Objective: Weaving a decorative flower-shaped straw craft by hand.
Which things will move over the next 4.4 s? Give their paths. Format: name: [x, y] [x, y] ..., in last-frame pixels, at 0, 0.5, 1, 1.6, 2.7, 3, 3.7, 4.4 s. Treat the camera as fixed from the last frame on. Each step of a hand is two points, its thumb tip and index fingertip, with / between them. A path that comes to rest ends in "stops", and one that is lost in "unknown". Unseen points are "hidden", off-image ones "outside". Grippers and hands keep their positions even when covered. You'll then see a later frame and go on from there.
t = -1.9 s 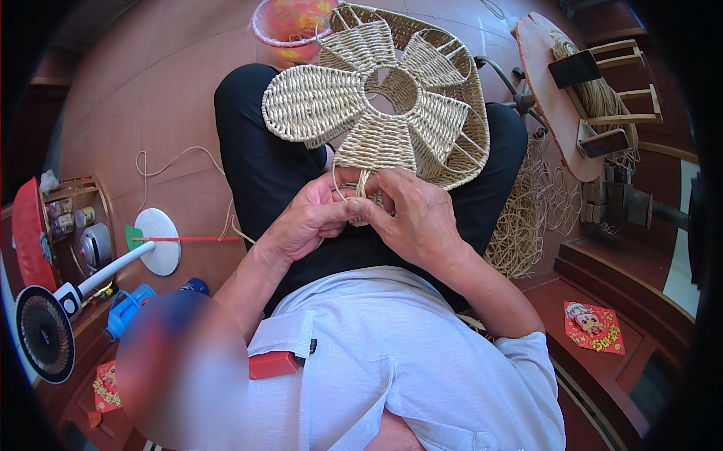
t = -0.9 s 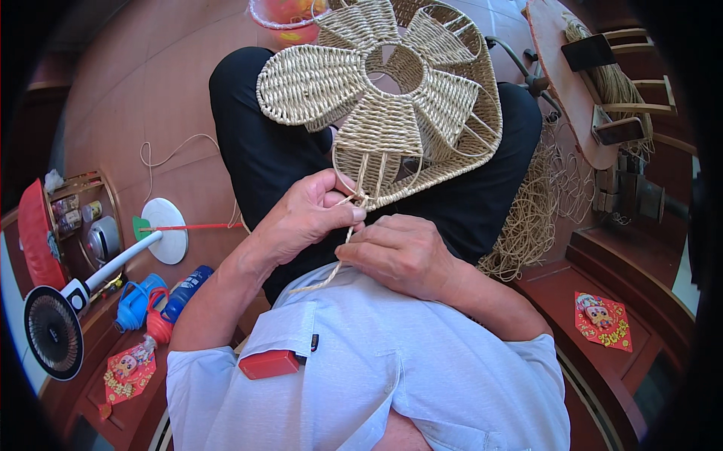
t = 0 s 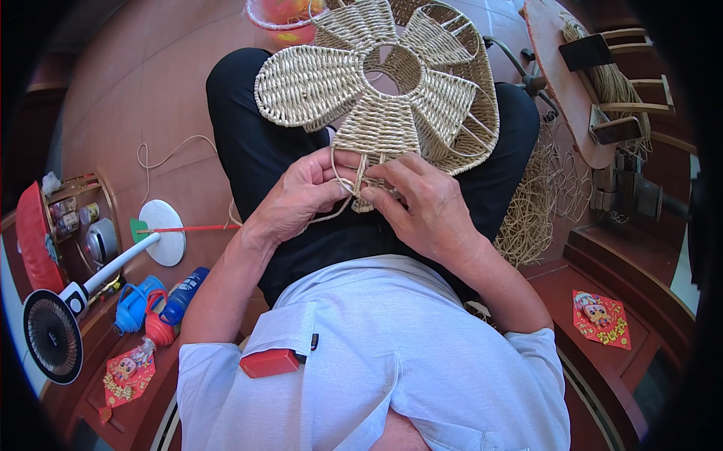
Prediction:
left hand: [355, 188]/[367, 170] [349, 195]/[356, 178] [355, 207]/[358, 203] [356, 185]/[364, 174] [365, 209]/[368, 202] [358, 201]/[364, 199] [356, 192]/[361, 190] [349, 185]/[358, 174]
right hand: [373, 193]/[377, 177] [380, 218]/[386, 214] [373, 245]/[361, 232] [374, 190]/[379, 178] [364, 280]/[359, 268] [406, 228]/[400, 211] [402, 239]/[397, 200] [394, 250]/[390, 200]

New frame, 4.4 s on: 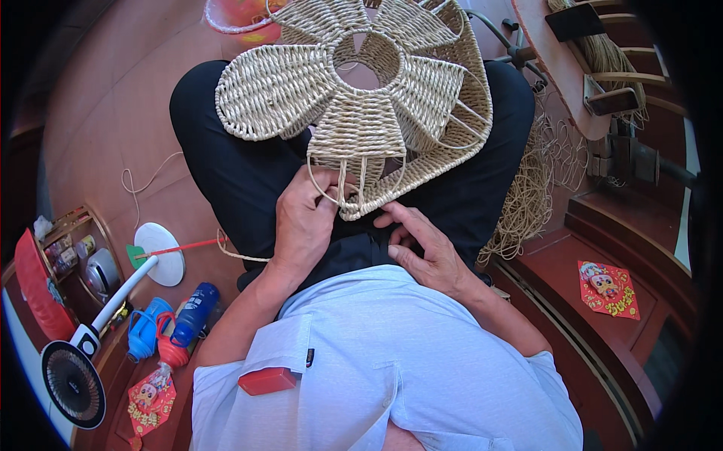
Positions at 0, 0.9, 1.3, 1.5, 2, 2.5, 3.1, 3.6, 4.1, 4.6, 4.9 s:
flower-shaped woven straw basket: [365, 78] [372, 85] [374, 87] [373, 86] [377, 90] [366, 92] [367, 87] [360, 87] [366, 83] stops
long twisted straw cord: [219, 239] [211, 241] [214, 242] [213, 240] [210, 241] [218, 243] [230, 249] [228, 251] [219, 255] [212, 254] [210, 254]
left hand: [337, 189]/[345, 178] [372, 208]/[376, 203] [377, 206]/[378, 198] [376, 206]/[373, 196] [375, 213]/[376, 206] [376, 216]/[381, 213] [368, 212]/[371, 212] [368, 212]/[373, 206] [374, 209]/[380, 208] [378, 212]/[386, 208] [377, 210]/[385, 203]
right hand: [392, 252]/[382, 201] [398, 262]/[392, 214] [401, 264]/[394, 214] [397, 269]/[390, 213] [400, 269]/[390, 223] [396, 250]/[392, 227] [381, 232]/[383, 219] [402, 239]/[402, 244] [397, 225]/[398, 245] [400, 214]/[384, 221] [396, 203]/[394, 190]

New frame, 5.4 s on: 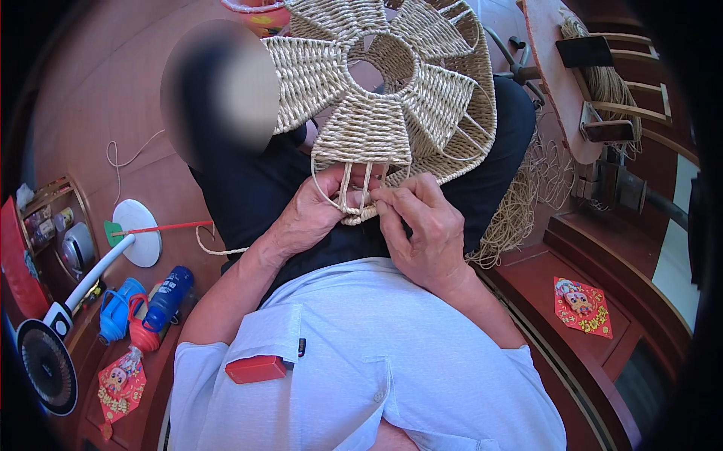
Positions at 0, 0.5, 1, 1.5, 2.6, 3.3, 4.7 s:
long twisted straw cord: [198, 237] [202, 236] [206, 234] [216, 237] [212, 231] [213, 233] [214, 238]
left hand: [370, 196]/[380, 174] [353, 196]/[359, 183] [336, 214]/[350, 166] [334, 205]/[321, 181] [322, 203]/[322, 197] [314, 200]/[312, 198] [322, 198]/[329, 186]
right hand: [384, 205]/[381, 191] [377, 211]/[384, 202] [376, 210]/[380, 205] [374, 211]/[376, 200] [377, 215]/[379, 204] [371, 212]/[373, 203] [347, 199]/[361, 208]

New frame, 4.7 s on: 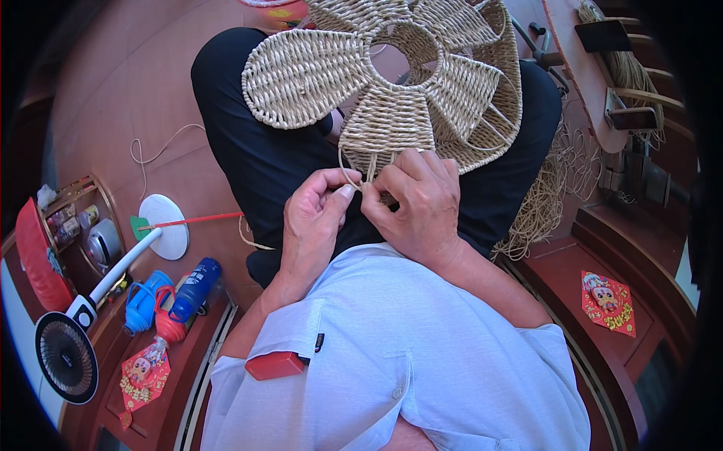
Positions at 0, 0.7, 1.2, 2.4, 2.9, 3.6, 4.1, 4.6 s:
left hand: [349, 187]/[356, 175] [358, 195]/[371, 185] [362, 194]/[370, 186] [365, 199]/[365, 167] [363, 192]/[356, 160] [360, 202]/[362, 191] [364, 200]/[368, 191] [368, 199]/[371, 191]
right hand: [374, 187]/[388, 196] [388, 197]/[395, 190] [388, 190]/[397, 184] [391, 204]/[397, 201] [386, 196]/[388, 186] [417, 199]/[411, 158] [412, 188]/[406, 158] [406, 189]/[405, 156]

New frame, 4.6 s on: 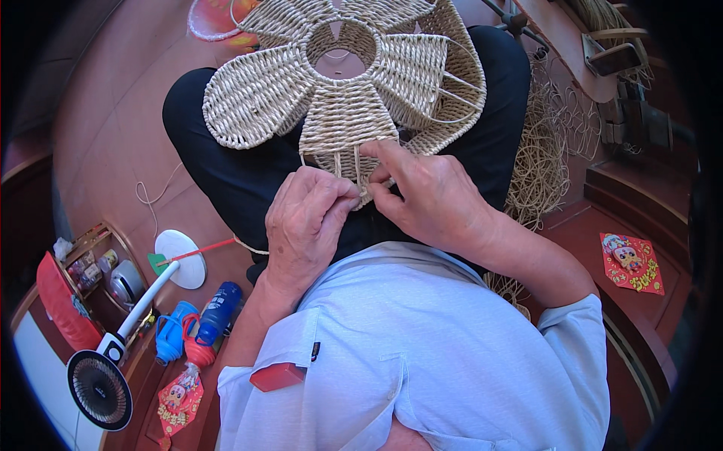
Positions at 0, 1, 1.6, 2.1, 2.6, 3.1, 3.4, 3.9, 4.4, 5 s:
long twisted straw cord: [239, 241] [239, 242] [241, 243] [239, 244] [246, 240] [242, 241] [236, 239] [233, 237] [235, 238] [223, 205]
left hand: [348, 200]/[347, 192] [352, 201]/[359, 191] [349, 189]/[345, 180] [348, 206]/[358, 190] [346, 206]/[357, 188] [331, 207]/[320, 191] [335, 207]/[328, 193] [324, 204]/[323, 203] [319, 208]/[318, 205] [310, 178]/[302, 172]
right hand: [382, 183]/[374, 151] [378, 168]/[380, 147] [377, 175]/[377, 153] [374, 178]/[375, 156] [378, 189]/[374, 167] [375, 203]/[370, 185] [374, 206]/[358, 187] [365, 213]/[361, 193] [359, 215]/[355, 191] [341, 197]/[357, 192]

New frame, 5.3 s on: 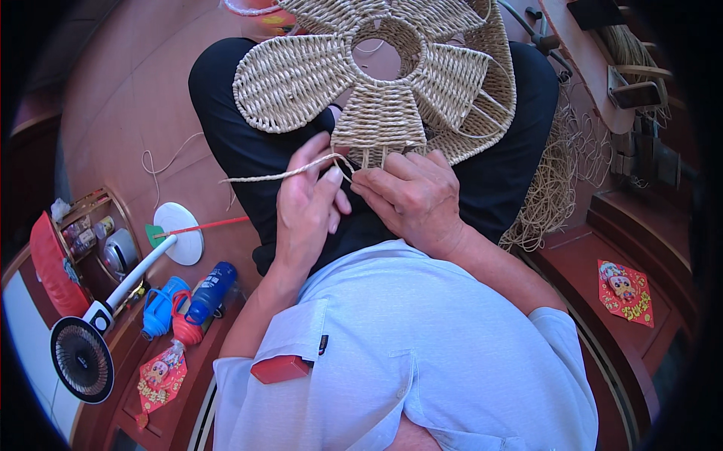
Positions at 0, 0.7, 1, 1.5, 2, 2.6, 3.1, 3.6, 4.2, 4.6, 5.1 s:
long twisted straw cord: [271, 177] [265, 135] [251, 200] [210, 209] [286, 182] [205, 185] [265, 213] [262, 215] [249, 206] [247, 207] [237, 197]
left hand: [337, 165]/[329, 143] [324, 192]/[316, 166] [154, 201]/[164, 181] [61, 256]/[60, 258] [275, 139]/[259, 122] [42, 255]/[47, 259] [247, 151]/[230, 145] [139, 161]/[134, 168] [130, 199]/[134, 186] [356, 175]/[353, 171] [358, 176]/[357, 169]
right hand: [363, 190]/[373, 186] [348, 199]/[365, 186] [350, 177]/[371, 182] [355, 174]/[366, 175] [358, 177]/[367, 174] [353, 180]/[364, 178] [356, 179]/[367, 177] [358, 174]/[369, 172] [368, 161]/[381, 159] [372, 155]/[381, 151] [389, 159]/[390, 147]

